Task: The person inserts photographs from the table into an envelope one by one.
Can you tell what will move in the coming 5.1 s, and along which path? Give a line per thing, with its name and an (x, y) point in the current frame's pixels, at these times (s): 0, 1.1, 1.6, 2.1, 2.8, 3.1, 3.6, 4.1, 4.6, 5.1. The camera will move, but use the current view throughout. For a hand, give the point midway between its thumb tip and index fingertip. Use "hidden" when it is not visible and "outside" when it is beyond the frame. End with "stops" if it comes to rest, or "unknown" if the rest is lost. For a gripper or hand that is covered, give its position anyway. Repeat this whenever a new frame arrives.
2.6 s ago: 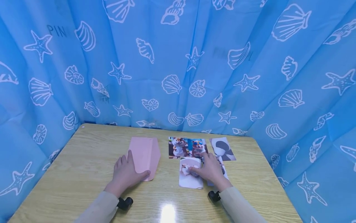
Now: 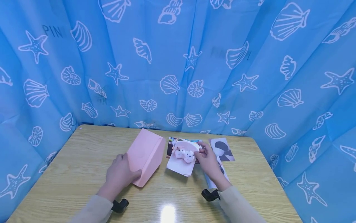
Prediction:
pink envelope: (145, 157) (151, 157) (153, 157) (154, 158) (151, 157) stops
white and pale pink photo: (183, 158) (168, 158) (166, 158) (162, 159) hidden hidden hidden hidden hidden hidden
left hand: (136, 163) (148, 163) (147, 164) (148, 164) (144, 165) stops
right hand: (199, 147) (181, 145) (178, 148) (170, 149) (176, 148) (187, 149) (209, 156) (220, 160) (220, 165) (220, 165)

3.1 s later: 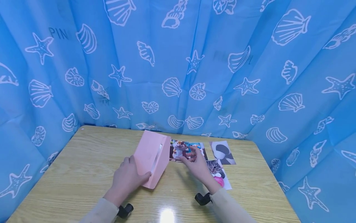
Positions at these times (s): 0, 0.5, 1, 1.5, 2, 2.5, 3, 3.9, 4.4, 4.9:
photo of tabby cat with pink flower: (217, 175) (217, 175) (215, 175) (215, 175) (215, 175) (215, 175) (214, 176) (197, 156) (185, 148) (175, 152)
right hand: (188, 151) (210, 158) (221, 163) (221, 168) (220, 167) (221, 167) (222, 168) (210, 153) (197, 148) (188, 150)

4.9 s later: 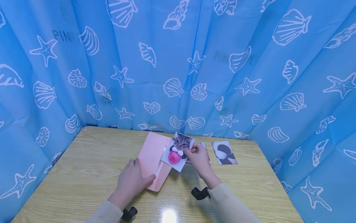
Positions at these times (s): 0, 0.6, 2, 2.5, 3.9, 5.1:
photo of tabby cat with pink flower: (177, 152) (170, 162) (167, 162) (163, 163) hidden hidden
right hand: (190, 150) (182, 159) (175, 155) (168, 157) (209, 155) (229, 158)

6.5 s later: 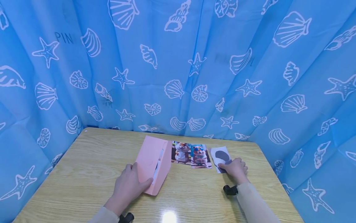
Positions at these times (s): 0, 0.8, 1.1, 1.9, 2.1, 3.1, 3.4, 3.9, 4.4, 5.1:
gray and white panda photo: (221, 159) (222, 160) (222, 160) (224, 158) (222, 154) (195, 148) (188, 148) (177, 154) (177, 156) (170, 166)
right hand: (231, 164) (232, 166) (232, 165) (235, 162) (233, 158) (205, 153) (198, 154) (188, 161) (187, 163) (180, 172)

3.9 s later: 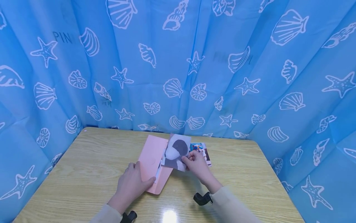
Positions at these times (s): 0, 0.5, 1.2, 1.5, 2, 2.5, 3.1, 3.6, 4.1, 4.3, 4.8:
gray and white panda photo: (176, 152) (176, 155) (169, 164) (168, 163) (167, 163) (166, 163) (162, 164) (163, 165) (162, 165) stops
right hand: (188, 159) (186, 161) (180, 170) (177, 167) (177, 163) (175, 163) (170, 164) (169, 165) (167, 166) (165, 166) (170, 165)

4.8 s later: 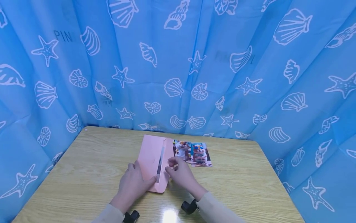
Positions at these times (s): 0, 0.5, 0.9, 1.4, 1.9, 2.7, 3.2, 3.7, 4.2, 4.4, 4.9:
photo of hamster on blue background: (200, 154) (200, 154) (200, 154) (200, 154) (201, 154) (202, 155) (205, 156) (207, 154) (205, 149) (203, 148) (197, 146)
right hand: (170, 165) (190, 157) (202, 153) (210, 154) (210, 159) (211, 161) (216, 161) (218, 157) (216, 153) (214, 151) (209, 149)

